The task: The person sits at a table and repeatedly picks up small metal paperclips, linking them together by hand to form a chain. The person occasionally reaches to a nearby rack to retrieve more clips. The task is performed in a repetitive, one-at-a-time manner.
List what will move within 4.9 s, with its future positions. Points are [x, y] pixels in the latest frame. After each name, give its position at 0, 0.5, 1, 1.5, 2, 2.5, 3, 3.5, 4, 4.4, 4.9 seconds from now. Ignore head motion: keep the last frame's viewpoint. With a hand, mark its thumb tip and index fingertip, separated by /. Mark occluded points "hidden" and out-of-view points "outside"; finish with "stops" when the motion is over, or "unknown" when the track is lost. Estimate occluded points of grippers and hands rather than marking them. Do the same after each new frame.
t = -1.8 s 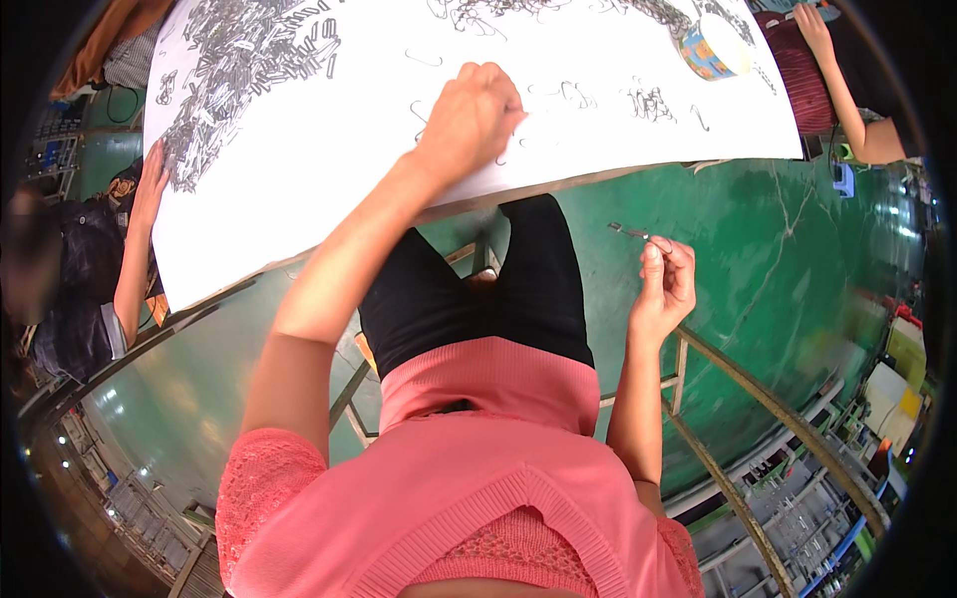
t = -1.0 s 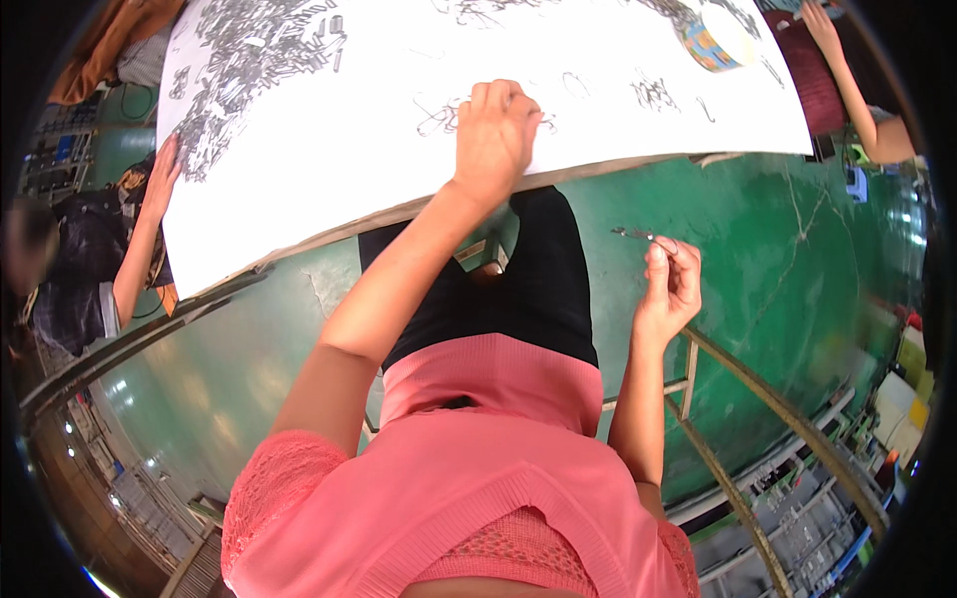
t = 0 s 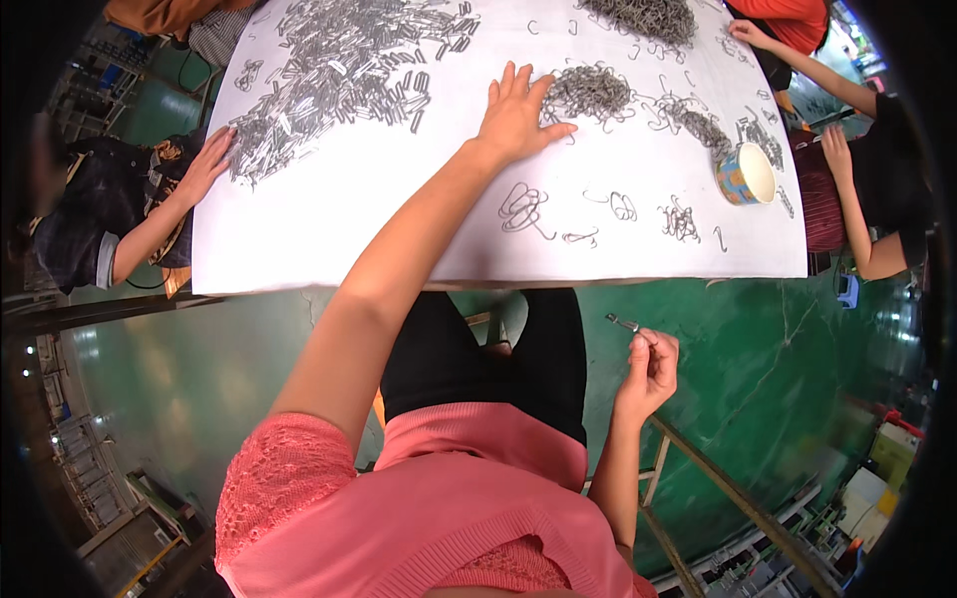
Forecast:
metal clip chain: [624, 323] [619, 317] [546, 331] [480, 336] [454, 318] [463, 315] [478, 300] [479, 297] [484, 304] [490, 319] [487, 303]
curved wire hook: hidden hidden hidden hidden hidden hidden [464, 112] [464, 112] [451, 145] [452, 150] [449, 281]
oblong metal clip: hidden hidden hidden [452, 153] [447, 290] [468, 312] [482, 299] [484, 296] [488, 303] [495, 318] [490, 301]
left hand: [563, 122]/[551, 87] [446, 93]/[440, 68] [434, 174]/[430, 155] [448, 164]/[446, 165] [441, 294]/[443, 290] [463, 321]/[458, 312] [480, 305]/[475, 296] [481, 303]/[477, 292] [483, 312]/[481, 301] [488, 325]/[488, 315] [482, 313]/[482, 300]
right hand: [639, 338]/[642, 335] [632, 331]/[635, 329] [561, 341]/[568, 336] [493, 339]/[497, 334] [464, 323]/[469, 324] [519, 180]/[520, 179] [540, 175]/[530, 167] [545, 97]/[532, 81] [488, 138]/[493, 135] [480, 146]/[489, 141] [497, 248]/[500, 248]

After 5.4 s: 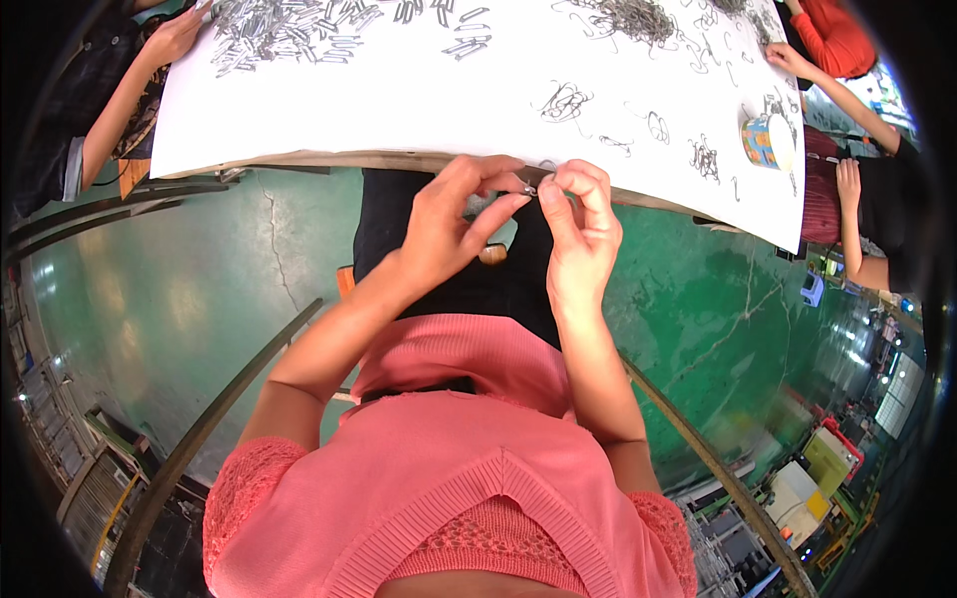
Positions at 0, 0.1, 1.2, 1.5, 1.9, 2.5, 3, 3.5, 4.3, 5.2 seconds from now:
metal clip chain: [526, 190] [523, 196] [529, 171] [512, 176] [518, 192] [524, 176] [512, 187] [512, 185] [502, 170] [480, 157]
curved wire hook: hidden hidden hidden hidden [571, 35] [540, 173] [555, 175] [538, 165] hidden hidden
oblong metal clip: hidden hidden [527, 157] [524, 174] [525, 191] [527, 173] hidden hidden hidden hidden
oblong metal clip: hidden hidden hidden hidden [466, 47] [466, 47] [473, 44] [496, 59] [523, 161] [498, 148]
left hand: [511, 191]/[510, 157] [498, 173]/[500, 137] [516, 174]/[512, 163] [514, 191]/[513, 177] [514, 202]/[512, 189] [510, 188]/[506, 174] [472, 72]/[470, 60] [479, 70]/[478, 64] [504, 181]/[507, 167] [489, 161]/[490, 153]
right hand: [541, 188]/[547, 184] [542, 192]/[551, 188] [538, 177]/[552, 166] [592, 29]/[595, 33] [578, 37]/[585, 37] [553, 175]/[573, 160] [553, 192]/[581, 182] [539, 182]/[561, 174] [613, 70]/[615, 77] [664, 67]/[666, 63]

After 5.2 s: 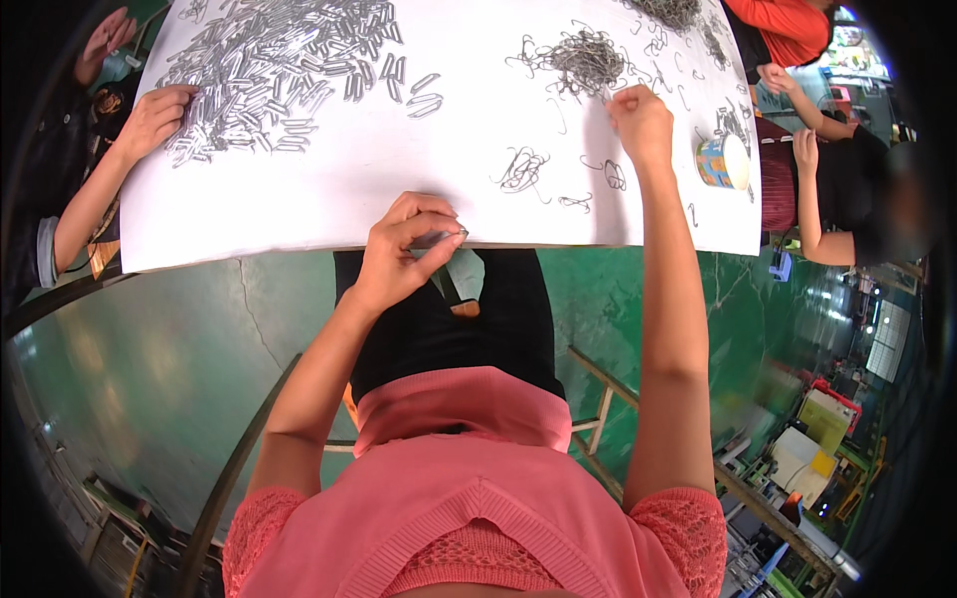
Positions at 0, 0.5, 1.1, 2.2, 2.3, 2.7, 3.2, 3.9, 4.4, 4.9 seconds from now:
metal clip chain: [446, 236] [446, 234] [448, 236] [440, 238] [440, 236] [455, 247] [477, 248] [480, 280] [472, 280] [488, 261]
curved wire hook: hidden hidden hidden hidden hidden [471, 95] [495, 244] hidden hidden hidden
oblong metal clip: [464, 233] [463, 232] [462, 233] [463, 236] [466, 233] [478, 243] [484, 251] hidden hidden hidden
oblong metal clip: hidden hidden hidden hidden hidden [425, 110] [425, 110] [431, 100] [495, 230] [498, 264]
left hand: [455, 240]/[455, 231] [454, 240]/[454, 230] [454, 242]/[453, 234] [456, 242]/[457, 232] [456, 242]/[457, 232] [471, 249]/[469, 237] [473, 257]/[472, 244] [424, 109]/[420, 100] [486, 236]/[485, 232] [486, 275]/[488, 266]
right hand: [616, 106]/[618, 101] [559, 125]/[564, 126] [566, 96]/[563, 93] [488, 79]/[490, 76] [457, 70]/[459, 69] [481, 90]/[481, 91] [504, 233]/[500, 235] [516, 281]/[514, 271] [497, 278]/[507, 264] [512, 158]/[512, 155]

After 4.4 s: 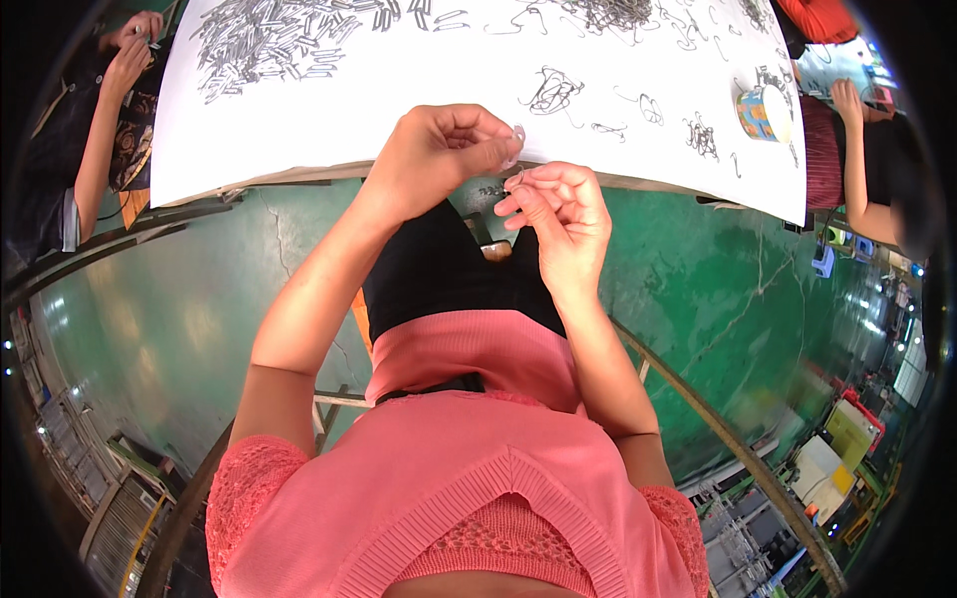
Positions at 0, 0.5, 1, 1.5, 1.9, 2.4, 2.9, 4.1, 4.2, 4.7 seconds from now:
metal clip chain: [495, 190] [511, 168] [504, 181] [507, 172] [499, 177] [500, 185] [494, 184] [517, 195] [517, 195] [496, 202]
curved wire hook: [504, 28] [504, 28] [501, 56] [524, 164] [538, 153] [529, 170] hidden hidden hidden hidden
oblong metal clip: [519, 136] [520, 165] [513, 177] [510, 168] hidden hidden hidden hidden hidden hidden
oblong metal clip: hidden hidden hidden [441, 27] [441, 27] [459, 19] [520, 140] [510, 185] stops
left hand: [510, 145]/[510, 145] [508, 181]/[511, 174] [502, 190]/[504, 178] [503, 183]/[498, 165] [461, 89]/[461, 79] [447, 34]/[447, 22] [509, 155]/[512, 150] [506, 206]/[512, 190] stops
right hand: [521, 189]/[532, 174] [539, 79]/[541, 78] [510, 60]/[514, 60] [549, 157]/[542, 161] [546, 169]/[547, 167] [530, 183]/[536, 182] [516, 180]/[524, 177] [523, 5]/[523, 7] [526, 4]/[526, 4] [546, 37]/[542, 34]

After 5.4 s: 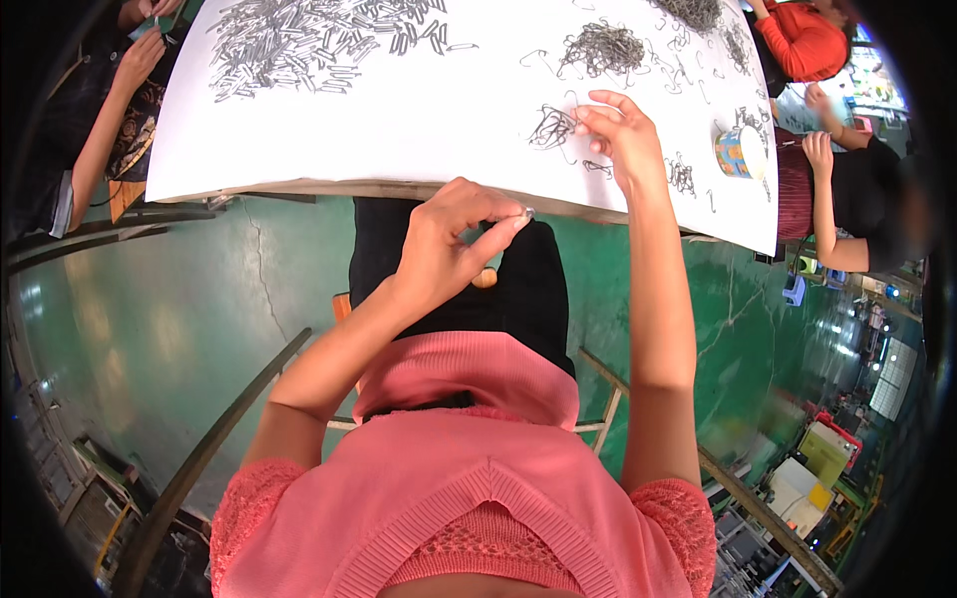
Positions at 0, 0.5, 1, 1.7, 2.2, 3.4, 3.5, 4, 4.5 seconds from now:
curved wire hook: [573, 111] [546, 194] [548, 206] [535, 209] hidden hidden hidden hidden hidden
curved wire hook: [534, 58] [534, 58] [534, 58] [534, 58] [534, 58] [562, 190] [562, 196] [552, 223] hidden
oblong metal clip: [462, 46] [462, 46] [468, 46] [540, 173] [537, 197] [541, 207] hidden hidden hidden
left hand: [514, 223]/[517, 211] [513, 220]/[515, 205] [459, 57]/[460, 49] [521, 184]/[528, 182] [520, 213]/[527, 197] [523, 222]/[531, 206] [514, 200]/[522, 185] [436, 31]/[419, 27] [472, 75]/[466, 75]
right hand: [583, 110]/[591, 97] [556, 207]/[574, 189] [549, 227]/[573, 216] [537, 230]/[557, 223] [557, 109]/[560, 112] [557, 202]/[554, 200] [557, 205]/[556, 203] [541, 230]/[547, 231] [522, 221]/[534, 216]

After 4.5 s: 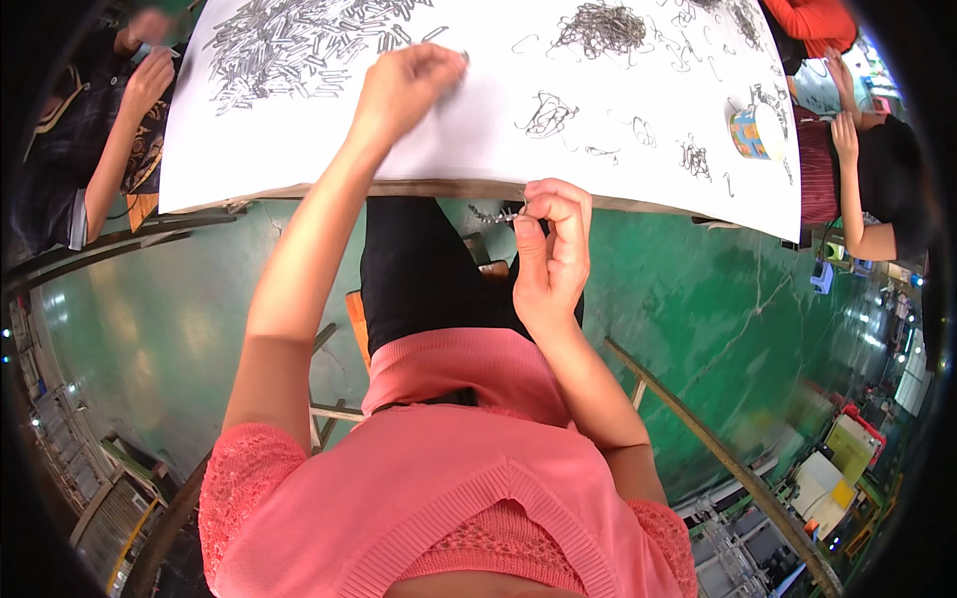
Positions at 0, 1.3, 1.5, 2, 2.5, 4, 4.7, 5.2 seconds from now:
metal clip chain: [495, 217] [490, 212] [493, 209] [502, 203] [477, 221] [484, 193] [508, 194] [495, 198]
tangled bunch of wire hooks: [606, 28] [606, 28] [606, 28] [606, 28] [606, 28] [587, 25] outside [595, 4]
curved wire hook: [525, 42] [496, 55] [493, 133] [509, 191] [503, 219] hidden hidden hidden
oblong metal clip: [464, 58] [507, 207] [507, 204] [507, 195] hidden hidden hidden hidden
curved wire hook: hidden hidden hidden hidden hidden hidden [495, 72] [467, 75]
left hand: [461, 66]/[457, 67] [498, 221]/[498, 205] [496, 218]/[495, 205] [499, 217]/[491, 182] [426, 43]/[424, 43] [503, 198]/[506, 188] stops
right hand: [515, 214]/[526, 209] [508, 64]/[510, 70] [523, 121]/[517, 122] [528, 199]/[528, 196] [513, 225]/[519, 223] [593, 30]/[599, 8] [614, 0]/outside [483, 84]/[490, 79]

